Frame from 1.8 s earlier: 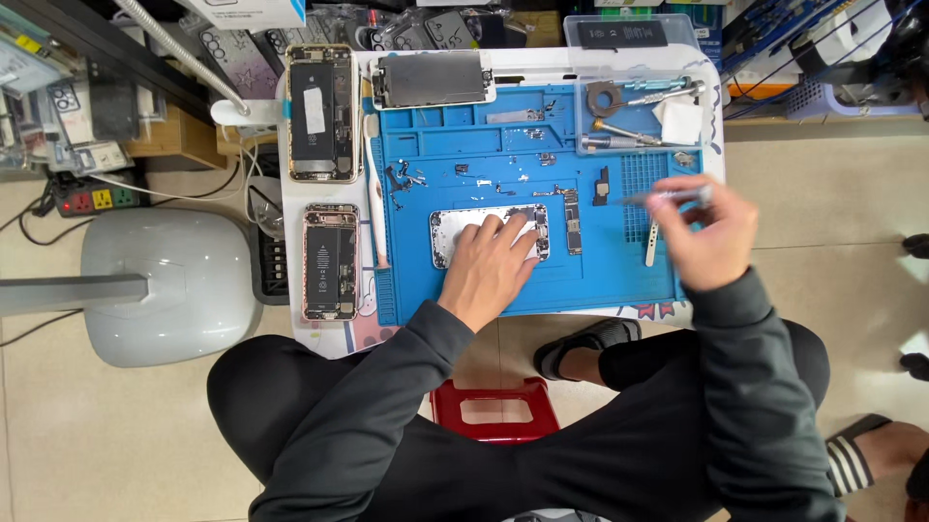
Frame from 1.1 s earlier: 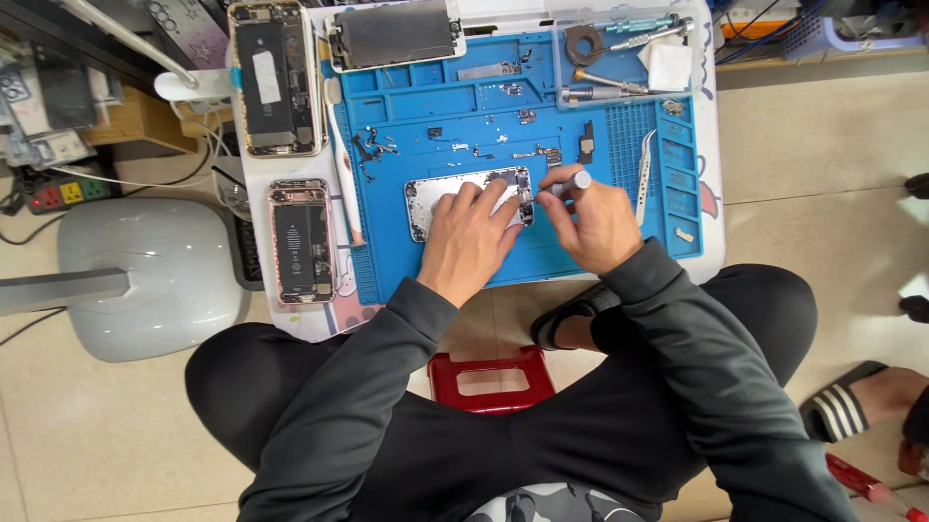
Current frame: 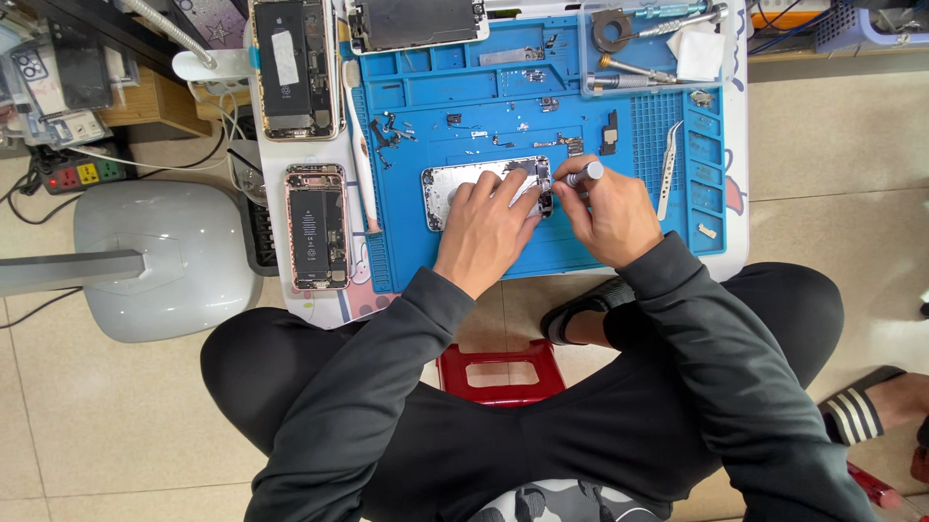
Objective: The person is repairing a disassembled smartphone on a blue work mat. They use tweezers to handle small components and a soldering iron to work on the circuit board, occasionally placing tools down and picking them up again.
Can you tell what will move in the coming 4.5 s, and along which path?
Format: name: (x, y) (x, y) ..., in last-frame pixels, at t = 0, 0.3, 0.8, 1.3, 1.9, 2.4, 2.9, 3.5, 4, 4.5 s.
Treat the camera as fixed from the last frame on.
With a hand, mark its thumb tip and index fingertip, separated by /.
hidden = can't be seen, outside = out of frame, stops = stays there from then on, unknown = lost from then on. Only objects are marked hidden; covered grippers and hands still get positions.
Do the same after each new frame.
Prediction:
silver precision screwdriver: (576, 177) (578, 176) (572, 177) (565, 184) (574, 180) (552, 187) (547, 188) hidden hidden hidden
right hand: (561, 183)/(562, 174) (560, 181)/(561, 174) (557, 182)/(557, 175) (551, 187)/(553, 180) (553, 180)/(573, 149) (564, 172)/(550, 172) (559, 171)/(555, 164) (547, 176)/(561, 184) (544, 176)/(560, 175) (544, 176)/(561, 183)

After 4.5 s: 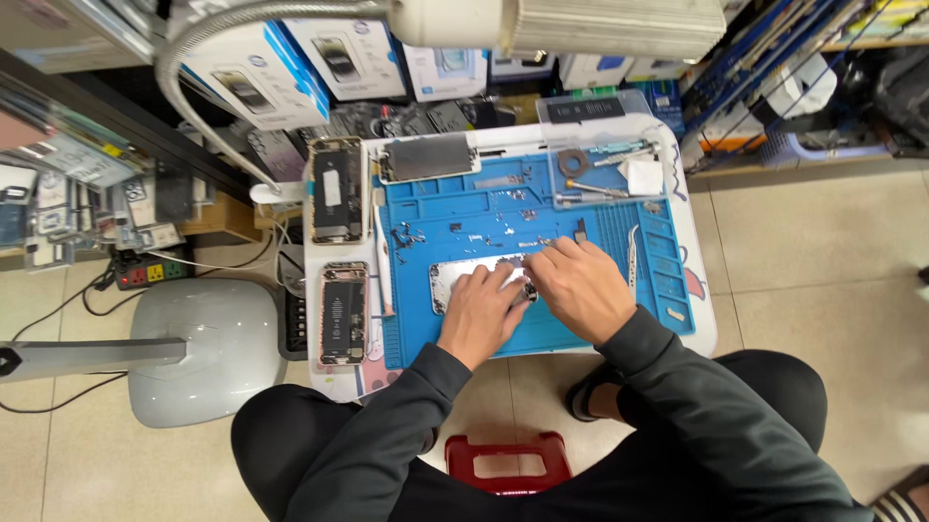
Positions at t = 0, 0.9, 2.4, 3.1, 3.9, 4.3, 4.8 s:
curved metal tweezers: (633, 260) (633, 260) (633, 260) (633, 260) (569, 311) (558, 311) (557, 310)
left hand: (526, 302)/(520, 283) (527, 308)/(520, 286) (535, 315)/(527, 285) (537, 304)/(524, 276) (530, 297)/(533, 283) (525, 288)/(530, 280) (517, 280)/(523, 273)
right hand: (529, 268)/(544, 273) (539, 268)/(530, 258) (631, 187)/(631, 175) (639, 244)/(637, 230) (568, 322)/(564, 301) (560, 308)/(547, 311) (533, 300)/(529, 292)

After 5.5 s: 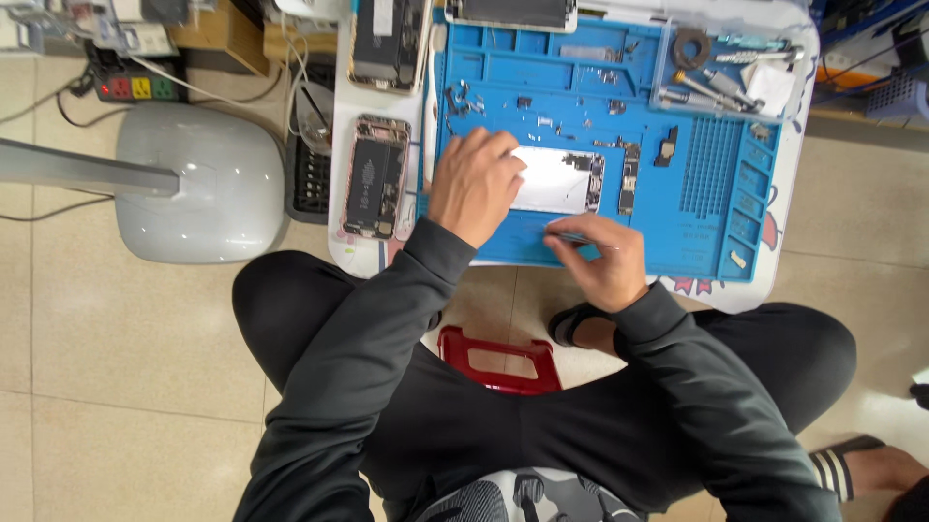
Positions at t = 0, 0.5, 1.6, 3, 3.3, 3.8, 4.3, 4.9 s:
curved metal tweezers: (582, 241) (561, 229) (642, 197) (756, 212) (750, 249) (753, 263) (769, 176) (721, 205)
left hand: (517, 175)/(517, 171) (516, 189)/(523, 170) (563, 197)/(566, 190) (559, 196)/(567, 195) (570, 207)/(582, 207) (588, 221)/(597, 221) (608, 174)/(617, 166) (621, 174)/(634, 163)
right hand: (547, 235)/(548, 228) (534, 221)/(530, 217) (603, 194)/(600, 191) (710, 194)/(708, 187) (688, 229)/(697, 222) (692, 243)/(698, 240) (699, 168)/(711, 157) (660, 186)/(666, 190)

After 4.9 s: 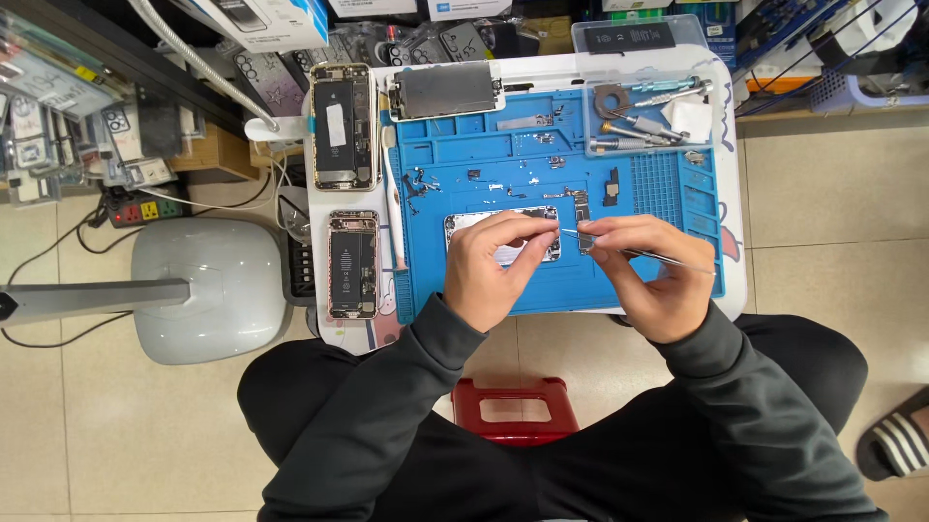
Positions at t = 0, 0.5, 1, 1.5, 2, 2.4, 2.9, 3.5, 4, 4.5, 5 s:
curved metal tweezers: (639, 251) (636, 255) (634, 257) (638, 257) (639, 257) (638, 258) (650, 250) (598, 260) (593, 262) stops
left hand: (551, 234)/(560, 223) (557, 241)/(565, 230) (555, 243)/(564, 231) (559, 245)/(568, 233) (559, 247)/(570, 236) (556, 248)/(565, 239) (558, 253)/(561, 231) (541, 279)/(541, 252) stops
right hand: (586, 241)/(589, 245) (582, 245)/(587, 252) (581, 249)/(588, 254) (583, 248)/(590, 253) (581, 250)/(590, 253) (583, 250)/(592, 254) (596, 242)/(605, 242) (572, 254)/(568, 250) (569, 256)/(564, 252) stops

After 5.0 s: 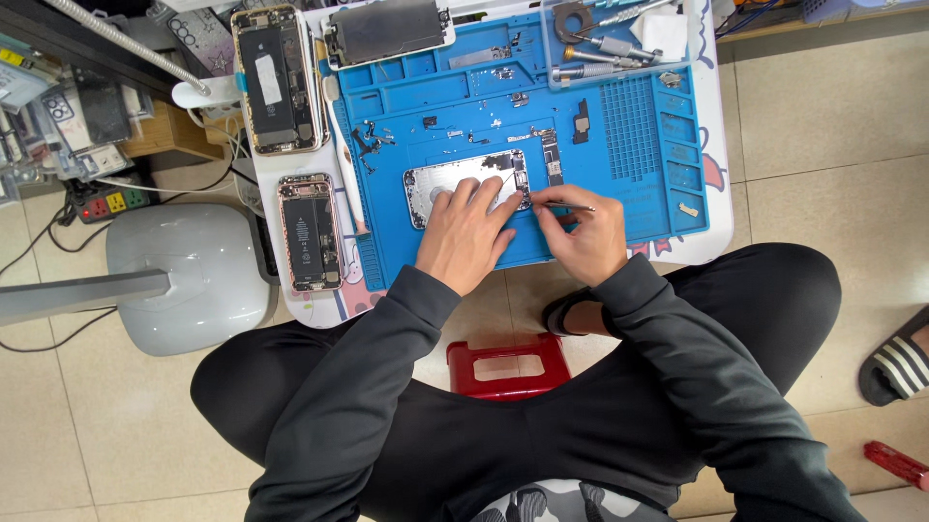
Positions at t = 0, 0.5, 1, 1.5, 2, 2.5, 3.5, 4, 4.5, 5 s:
silver precision screwdriver: (615, 46) (615, 46) (615, 46) (615, 46) (615, 46) (655, 44) (549, 173) (550, 173) (551, 173) (544, 181)
curved metal tweezers: (562, 204) (598, 197) (662, 202) (625, 167) stops
left hand: (511, 228)/(517, 199) (514, 230)/(518, 198) (525, 236)/(522, 195) (525, 246)/(517, 196) (525, 244)/(513, 184) (523, 243)/(514, 195) (516, 236)/(517, 204) stops
right hand: (544, 204)/(531, 198) (564, 193)/(558, 185) (648, 178)/(635, 165) (650, 167)/(627, 168) (624, 53)/(632, 26) (635, 55)/(643, 31) (534, 184)/(531, 175) (535, 183)/(533, 173) (536, 184)/(533, 174) (523, 188)/(529, 155)

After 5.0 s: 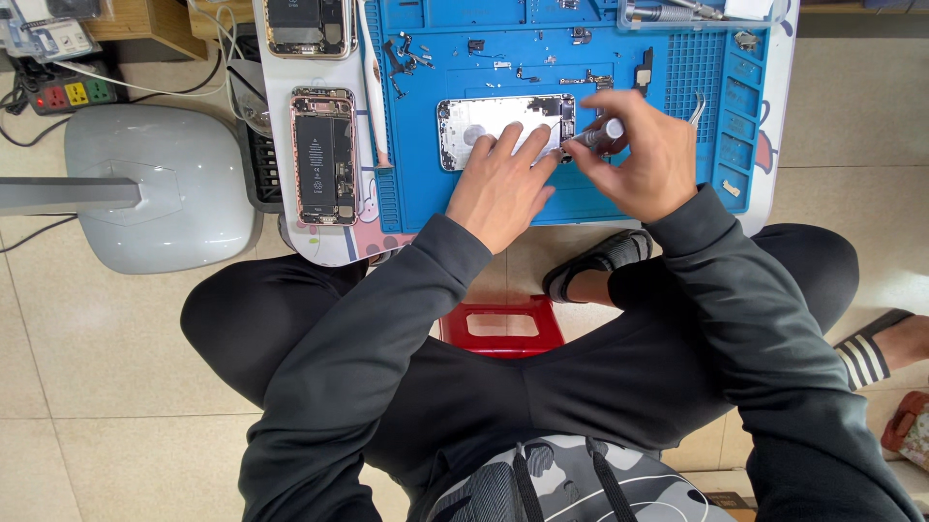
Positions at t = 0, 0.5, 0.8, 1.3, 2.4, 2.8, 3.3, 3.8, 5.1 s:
silver precision screwdriver: (597, 136) (572, 133) hidden hidden hidden (614, 124) outside outside outside
curved metal tweezers: (695, 116) (695, 116) (695, 116) (695, 116) (695, 116) (695, 116) (695, 116) (695, 116) (618, 183)
left hand: (549, 189)/(549, 155) (555, 197)/(550, 152) (556, 196)/(550, 152) (556, 196)/(551, 153) (549, 199)/(551, 151) (546, 192)/(554, 148) (549, 192)/(552, 155) (548, 192)/(549, 160) (564, 149)/(572, 128)
right hand: (570, 141)/(587, 104) (564, 127)/(570, 117) (558, 131)/(553, 109) (568, 123)/(560, 110) (562, 125)/(556, 108) (626, 93)/(616, 76) outside (741, 7)/(737, 13) (592, 184)/(615, 166)

